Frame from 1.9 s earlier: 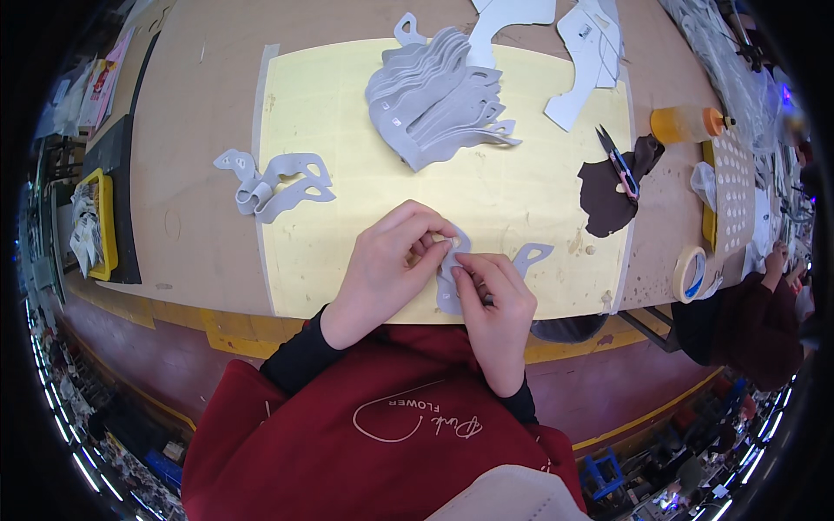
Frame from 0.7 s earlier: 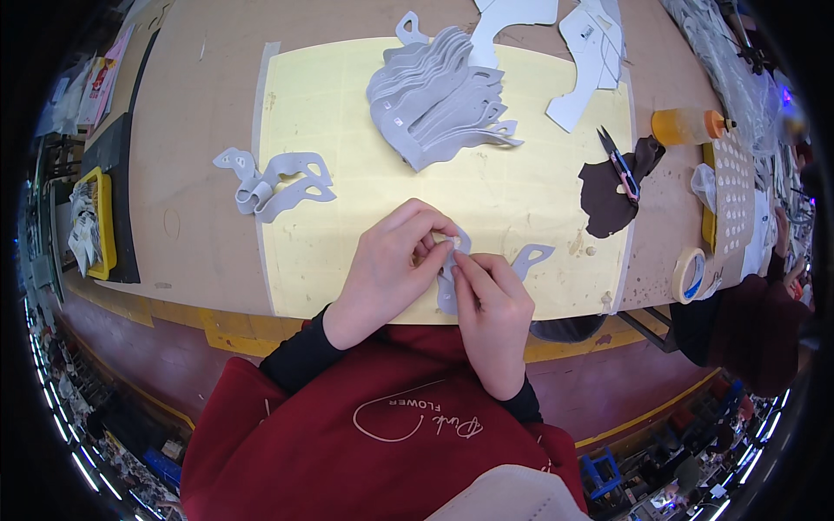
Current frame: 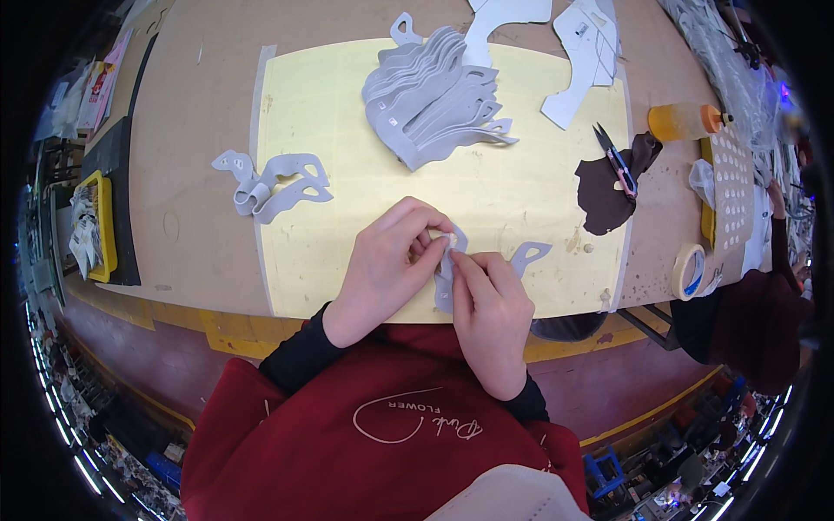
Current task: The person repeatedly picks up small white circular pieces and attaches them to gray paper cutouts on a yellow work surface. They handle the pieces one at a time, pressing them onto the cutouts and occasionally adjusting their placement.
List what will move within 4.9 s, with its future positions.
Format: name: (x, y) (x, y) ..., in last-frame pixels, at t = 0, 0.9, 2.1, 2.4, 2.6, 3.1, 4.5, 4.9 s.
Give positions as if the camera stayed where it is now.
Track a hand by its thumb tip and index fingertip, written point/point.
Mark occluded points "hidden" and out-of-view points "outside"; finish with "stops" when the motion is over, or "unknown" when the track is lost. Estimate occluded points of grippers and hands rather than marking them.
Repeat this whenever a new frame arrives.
left hand: (439, 242)/(445, 230) (442, 239)/(443, 226) (443, 242)/(445, 226) (444, 242)/(446, 226) (441, 242)/(444, 224) (444, 237)/(446, 217) (443, 234)/(440, 218) (441, 230)/(441, 205)
right hand: (460, 272)/(459, 255) (471, 252)/(474, 240) (469, 249)/(474, 243) (465, 249)/(472, 240) (461, 250)/(469, 238) (467, 239)/(475, 236) (464, 241)/(462, 232) (463, 239)/(466, 233)

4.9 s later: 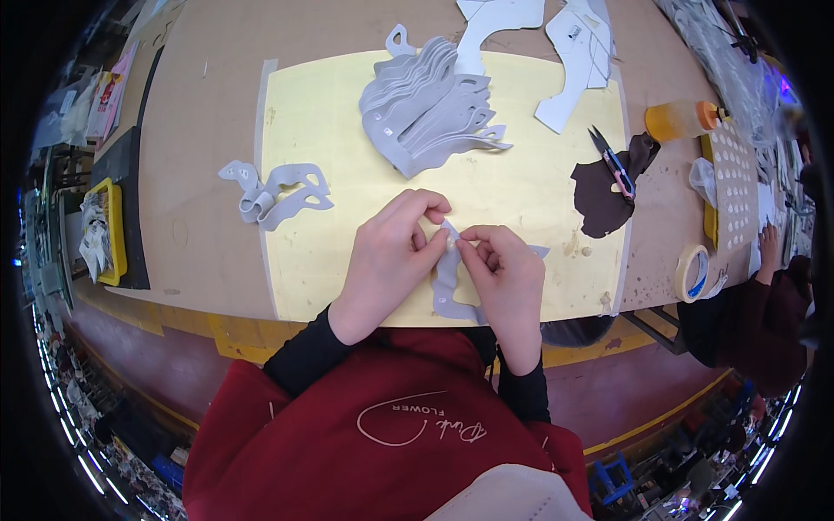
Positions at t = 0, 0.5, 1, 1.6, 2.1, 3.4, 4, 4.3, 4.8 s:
gray U-shaped cutout: (444, 293) (445, 291) (447, 293) (447, 288) (445, 287) (472, 294) (468, 288) (469, 279) (469, 267)
small white round piece: (451, 242) hidden hidden hidden (449, 241) (472, 260) (469, 248) (475, 249) (469, 243)
left hand: (440, 236)/(439, 212) (440, 233)/(439, 204) (442, 237)/(443, 207) (442, 226)/(440, 215) (442, 227)/(435, 217) (463, 261)/(466, 251) (458, 251)/(460, 244) (462, 248)/(461, 236) (457, 258)/(455, 246)
right hand: (463, 245)/(465, 238) (458, 231)/(469, 233) (458, 234)/(466, 235) (500, 253)/(503, 250) (460, 253)/(470, 221) (475, 266)/(476, 268) (472, 253)/(476, 260) stops

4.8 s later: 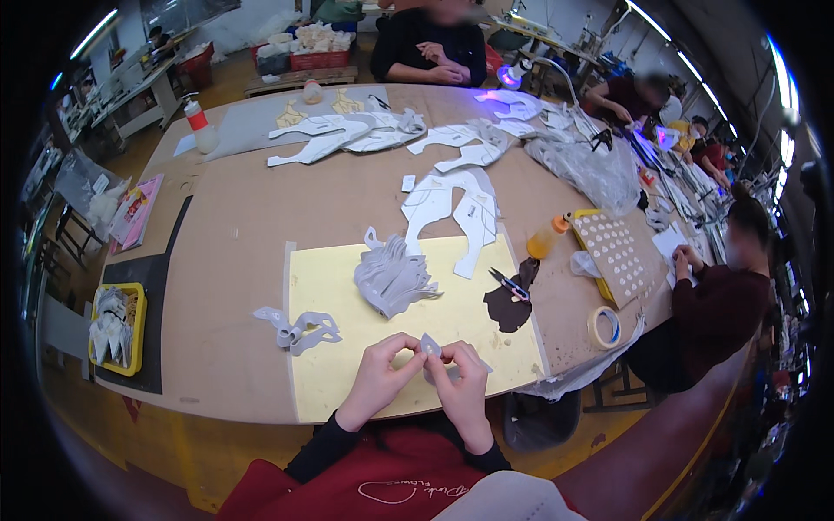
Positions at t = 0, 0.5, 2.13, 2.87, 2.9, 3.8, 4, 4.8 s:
gray U-shaped cutout: (433, 365) (431, 396) (402, 353) (442, 383) stops
small white round piece: (430, 350) hidden (396, 336) (444, 375) (439, 376) hidden hidden hidden
left hand: (425, 358)/(422, 354) (427, 373)/(424, 377) (378, 320)/(389, 340) (426, 362)/(424, 375) (427, 366)/(425, 378) (428, 391)/(427, 388) (430, 389)/(430, 387) (424, 386)/(420, 385)
right hand: (430, 359)/(439, 363) (431, 381)/(438, 392) (488, 389)/(490, 392) (457, 373)/(459, 378) (449, 373)/(451, 378) (439, 386)/(449, 386) stops

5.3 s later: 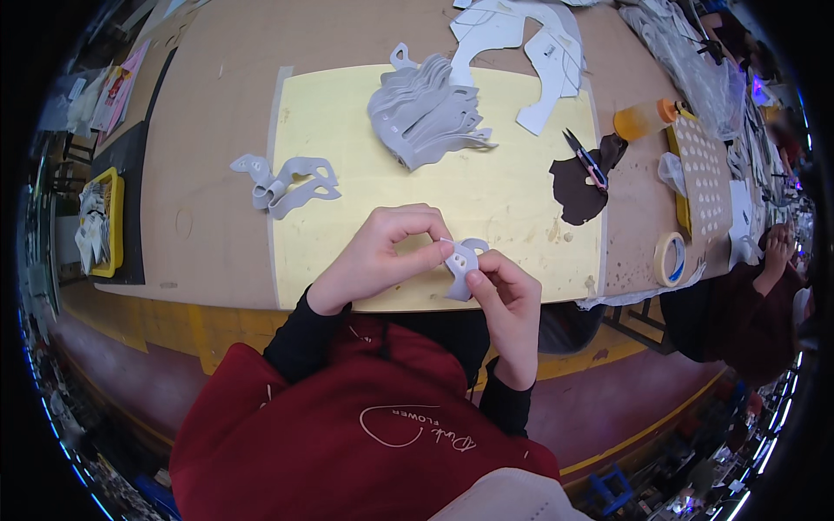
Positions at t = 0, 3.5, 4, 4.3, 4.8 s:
gray U-shaped cutout: (460, 277) (310, 204) stops
left hand: (447, 251)/(441, 254) (430, 280)/(440, 261) (429, 273)/(434, 257) stops

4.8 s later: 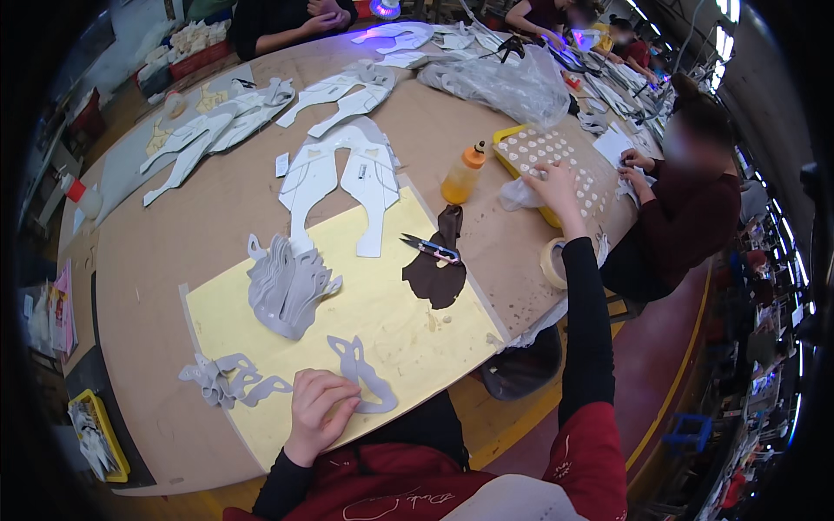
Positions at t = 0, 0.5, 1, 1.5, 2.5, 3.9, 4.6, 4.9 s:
gray U-shaped cutout: (367, 384) (363, 383) (369, 375) (374, 397) (365, 395) (382, 412) stops
small white round piece: hidden (515, 187) (393, 351) stops
left hand: (357, 400)/(354, 392) (353, 400)/(350, 393) (391, 418)/(388, 397) (389, 383)/(385, 364) (348, 369)/(343, 352) (377, 373)/(392, 355) stops
right hand: (524, 181)/(536, 169) (511, 195)/(519, 181) (395, 366)/(385, 334) (403, 364)/(390, 332) (417, 381)/(411, 371) (408, 354)/(407, 346) (408, 351)/(408, 346) (412, 350)/(414, 346)

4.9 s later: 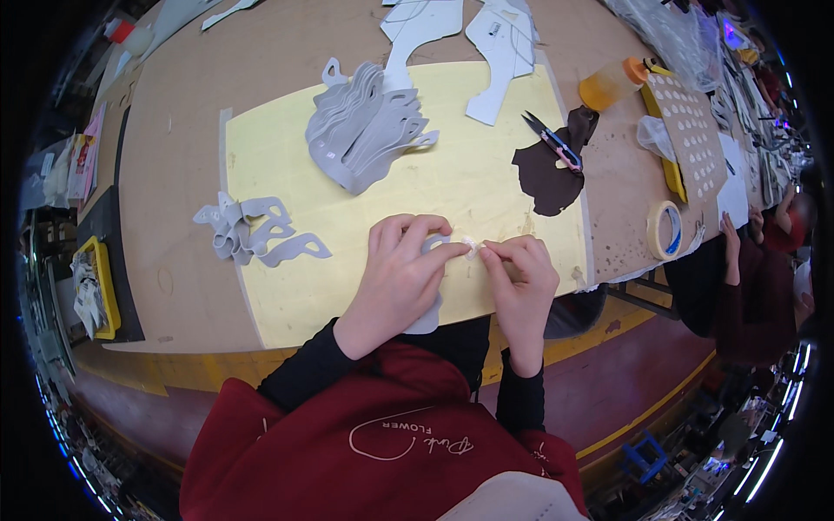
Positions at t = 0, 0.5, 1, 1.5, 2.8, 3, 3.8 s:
gray U-shaped cutout: (427, 314) (428, 315) (428, 317) (430, 318) (412, 302) (422, 304) (428, 304)
left hand: (435, 264)/(462, 249) (439, 266)/(464, 250) (441, 263)/(463, 249) (447, 265)/(464, 254) (387, 250)/(386, 230) (413, 293)/(420, 264) (447, 269)/(444, 254)
right hand: (486, 251)/(490, 246) (484, 253)/(491, 252) (485, 258)/(492, 260) (536, 292)/(535, 276) (584, 260)/(586, 244) (522, 297)/(529, 278) (475, 255)/(479, 251)

